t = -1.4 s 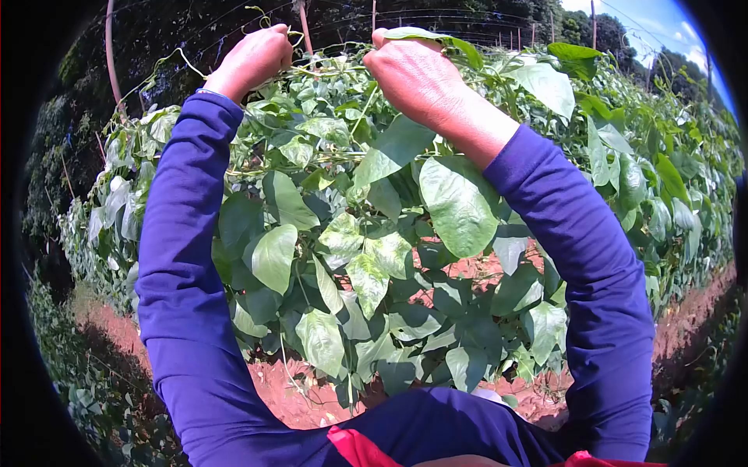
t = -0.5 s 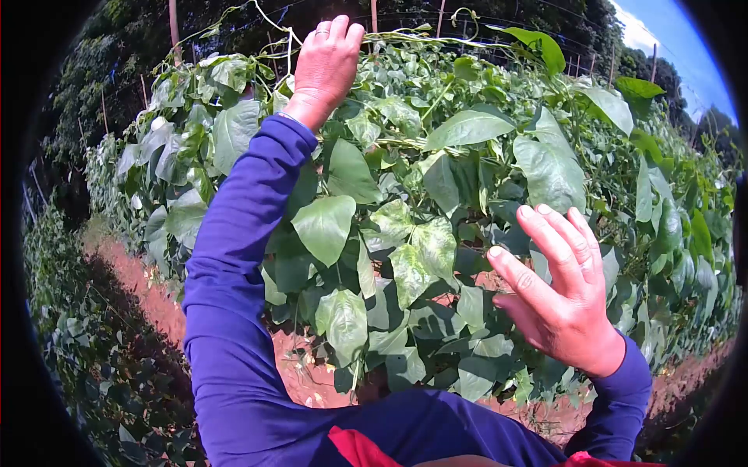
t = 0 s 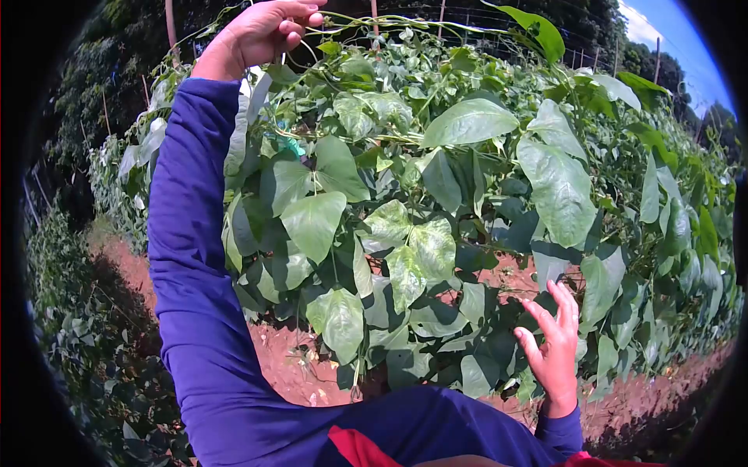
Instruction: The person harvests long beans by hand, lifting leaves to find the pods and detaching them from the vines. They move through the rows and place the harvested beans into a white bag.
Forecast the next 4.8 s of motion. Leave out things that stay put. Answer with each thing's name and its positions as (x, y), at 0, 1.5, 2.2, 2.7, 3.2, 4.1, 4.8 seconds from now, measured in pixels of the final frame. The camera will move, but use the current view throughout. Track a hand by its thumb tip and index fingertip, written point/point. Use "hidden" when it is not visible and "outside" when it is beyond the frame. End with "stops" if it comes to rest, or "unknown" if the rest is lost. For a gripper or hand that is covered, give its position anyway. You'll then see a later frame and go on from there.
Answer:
thin green bean vine: (339, 23) (328, 42) stops
left hand: (304, 4)/(323, 0) (271, 42)/(274, 35) (357, 159)/(359, 143) (362, 223)/(363, 203) (285, 103)/(283, 80) (237, 42)/(243, 40) (203, 67)/(212, 60)
right hand: (519, 332)/(529, 304) (524, 376)/(541, 354) (478, 432)/(488, 423) (488, 425)/(494, 418) (544, 404)/(548, 394) unknown

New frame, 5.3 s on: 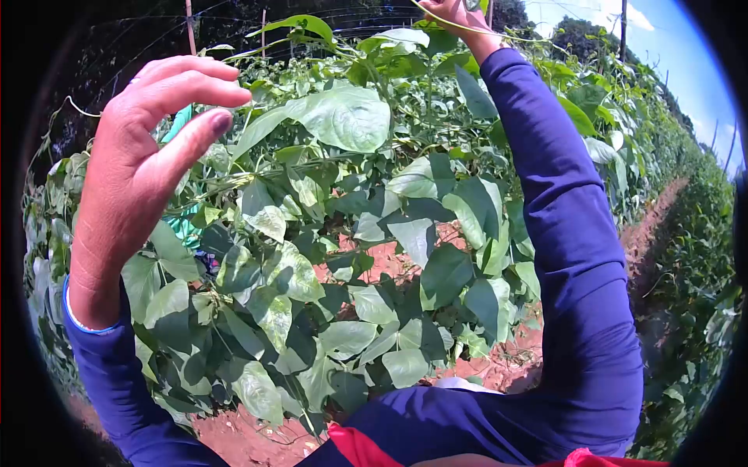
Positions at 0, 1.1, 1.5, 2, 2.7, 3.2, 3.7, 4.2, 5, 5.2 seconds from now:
leafy bean vine shoot: (462, 26) (440, 18) (446, 20) (385, 25) (299, 46) (313, 48) (279, 50) (293, 31) hidden hidden
left hand: (207, 117)/(221, 98) (481, 104)/(466, 72) (538, 51)/(539, 53) unknown
right hand: (423, 11)/(428, 11) outside/(444, 8) outside/(447, 15) unknown

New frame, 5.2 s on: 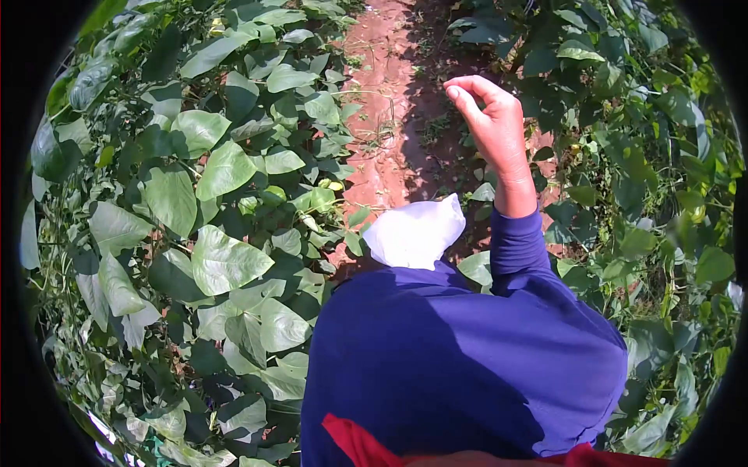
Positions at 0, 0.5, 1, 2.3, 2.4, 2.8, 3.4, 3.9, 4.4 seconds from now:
left hand: (447, 210)/(434, 211) (424, 220)/(406, 216) unknown
right hand: (451, 91)/(450, 87) (504, 68)/(501, 64) (566, 52)/(562, 49) (463, 11)/(462, 7) outside outside outside outside outside

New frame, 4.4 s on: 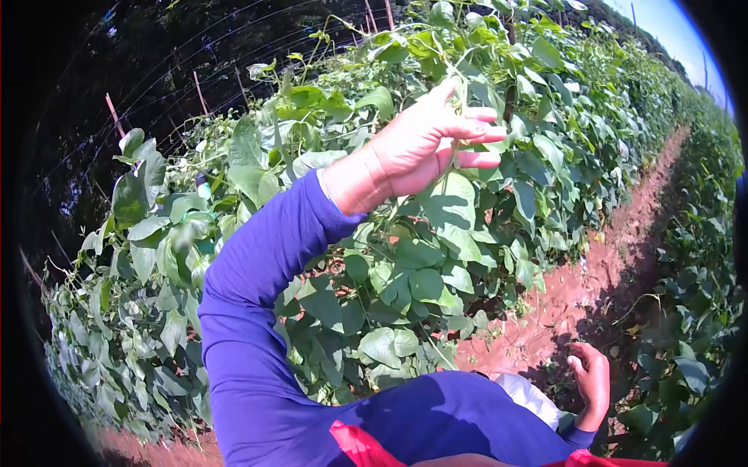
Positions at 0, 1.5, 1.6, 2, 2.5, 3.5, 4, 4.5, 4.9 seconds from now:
long green bean vine: (458, 99) (330, 56) (313, 55) (277, 55) (266, 61) (292, 52) (282, 59) (275, 66) (270, 70)
left hand: (481, 129)/(449, 87) (240, 95)/(253, 78) (232, 86)/(243, 70) (167, 75)/(166, 67) (263, 143)/(270, 126) (283, 55)/(290, 50) unknown
right hand: (570, 362)/(577, 345) outside (401, 7)/(400, 3) (319, 52)/(322, 48) (299, 65)/(305, 55) (306, 100)/(279, 61) unknown

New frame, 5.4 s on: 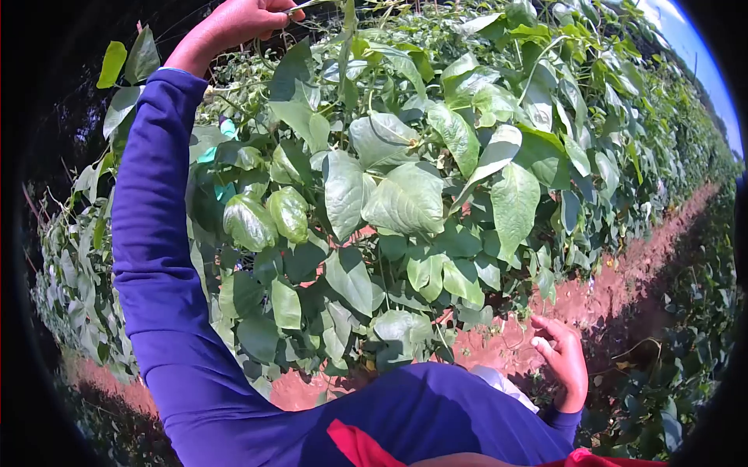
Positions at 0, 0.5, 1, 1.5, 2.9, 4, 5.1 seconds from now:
long green bean vine: (313, 5) (309, 12) (305, 19) (302, 25) (300, 37) (263, 54) (244, 46)
leafy bean vine shoot: hidden hidden hidden hidden (387, 61) (271, 72) (331, 61)
left hand: (286, 21)/(289, 24) (276, 6)/outside outside/(239, 3) (245, 43)/(247, 52) (255, 61)/(263, 58) (255, 75)/(260, 76) (194, 57)/(207, 48)
right hand: (533, 345)/(537, 319) (528, 351)/(531, 325) (519, 351)/(522, 324) (543, 351)/(546, 323) (417, 31)/(408, 28) (277, 56)/(265, 64) (622, 168)/(610, 156)

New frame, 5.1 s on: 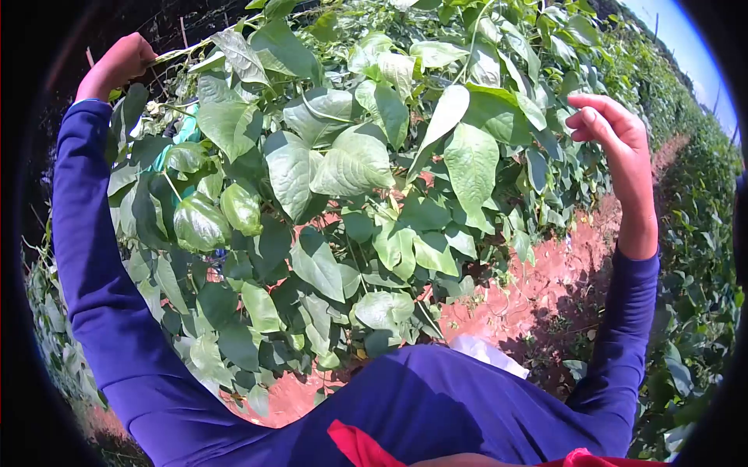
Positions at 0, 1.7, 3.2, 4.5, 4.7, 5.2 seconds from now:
long green bean vine: (187, 50) (172, 67) stops
long pale vine with curled tip: hidden hidden (348, 41) (435, 124) (440, 120) (380, 127)
left hand: (140, 70)/(151, 59) (137, 119)/(137, 66) (248, 109)/(272, 75) (305, 207)/(347, 153) (309, 214)/(345, 163) (298, 220)/(343, 163)
right hand: (583, 112)/(568, 102) outside (538, 43)/(534, 35) (518, 7)/(528, 14) (532, 26)/(525, 21) (526, 21)/(494, 0)

